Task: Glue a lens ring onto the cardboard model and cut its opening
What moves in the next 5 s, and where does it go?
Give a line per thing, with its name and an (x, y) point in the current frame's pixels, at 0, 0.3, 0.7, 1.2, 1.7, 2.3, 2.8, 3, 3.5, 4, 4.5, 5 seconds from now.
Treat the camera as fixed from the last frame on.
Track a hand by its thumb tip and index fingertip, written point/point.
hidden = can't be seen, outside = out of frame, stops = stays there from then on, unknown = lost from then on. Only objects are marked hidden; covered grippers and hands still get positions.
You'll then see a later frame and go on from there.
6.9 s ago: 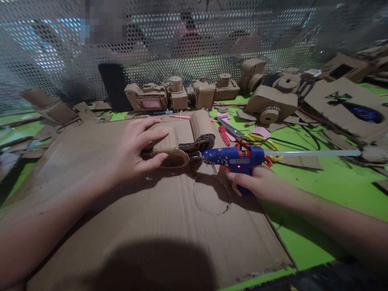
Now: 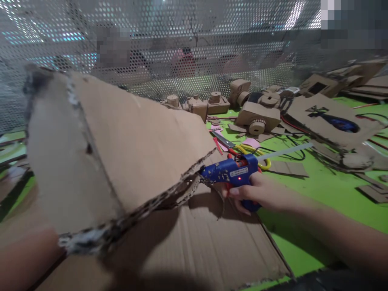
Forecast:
cardboard camera model with lens ring: hidden (146, 129) (162, 137) (167, 142) (177, 155) (177, 154) (176, 155) (176, 154) (177, 153) (176, 150) (155, 127) (155, 128)
blue hot glue gun: (235, 172) (241, 162) (244, 143) (250, 144) stops
right hand: (226, 195)/(227, 194) (231, 180)/(229, 181) (242, 150)/(246, 146) (247, 139)/(245, 132) (185, 153)/(186, 127) (187, 151)/(189, 128) (187, 156)/(185, 130) (187, 156)/(186, 131) (186, 159)/(186, 129) (191, 152)/(181, 135) (229, 137)/(228, 142) unknown

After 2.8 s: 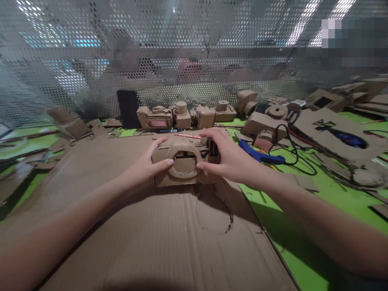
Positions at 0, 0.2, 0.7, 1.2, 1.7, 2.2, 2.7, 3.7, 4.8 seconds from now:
cardboard camera model with lens ring: (185, 161) (185, 160) (185, 159) (185, 156) (166, 132) (166, 133) (163, 132) (157, 130) (162, 132)
pink pencil: (188, 136) (188, 136) (188, 136) (188, 136) (188, 136) (188, 136) (205, 138) (238, 126) hidden
left hand: (175, 159)/(168, 137) (176, 163)/(167, 137) (177, 166)/(167, 137) (178, 160)/(174, 138) (158, 140)/(156, 134) (159, 141)/(156, 129) unknown
right hand: (197, 163)/(195, 137) (197, 163)/(196, 138) (195, 166)/(196, 136) (201, 159)/(193, 142) (237, 146)/(236, 151) unknown

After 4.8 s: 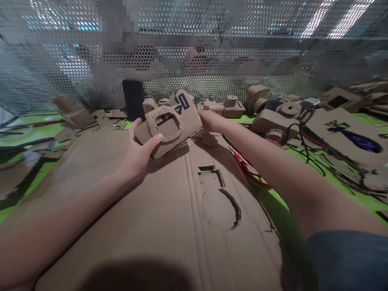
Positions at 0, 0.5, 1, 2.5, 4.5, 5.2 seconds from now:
cardboard camera model with lens ring: (169, 125) (150, 112) (158, 118) (181, 145) (186, 145) (193, 153)
left hand: (162, 135)/(146, 119) (147, 119)/(136, 114) (152, 124)/(140, 113) (180, 153)/(167, 122) (174, 138)/(166, 126) (171, 137)/(172, 128)

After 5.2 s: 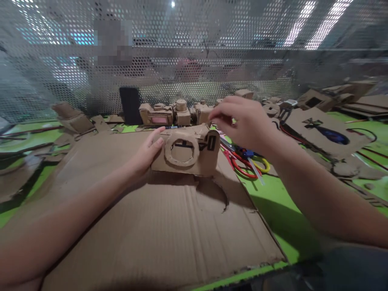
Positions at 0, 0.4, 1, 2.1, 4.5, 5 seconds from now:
cardboard camera model with lens ring: (186, 150) (193, 158) (188, 161) (194, 164) (160, 127) (159, 127)
blue hot glue gun: (246, 153) (246, 153) (246, 153) (246, 153) (246, 153) (252, 148)
left hand: (166, 136)/(167, 129) (172, 165)/(171, 133) (170, 178)/(169, 158) (169, 178)/(175, 162) (145, 131)/(141, 125) (145, 131)/(142, 126)
right hand: (212, 119)/(205, 124) (202, 141)/(193, 129) (185, 173)/(163, 158) (206, 177)/(197, 143) (232, 153)/(233, 154) (238, 145)/(247, 150)

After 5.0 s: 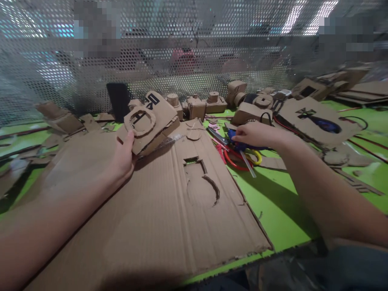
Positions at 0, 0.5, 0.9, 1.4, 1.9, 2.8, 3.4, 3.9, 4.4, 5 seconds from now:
cardboard camera model with lens ring: (149, 124) (150, 125) (150, 126) (151, 127) (158, 134) (172, 147) (174, 156) stops
pink pencil: hidden hidden hidden hidden hidden (233, 90) (218, 154) stops
right hand: (231, 138)/(239, 144) (255, 145)/(246, 142) (261, 135)/(251, 133) (242, 122)/(238, 125) (210, 130)/(212, 131) (225, 96)/(222, 84) (184, 149)/(180, 151) (195, 150)/(189, 156) stops

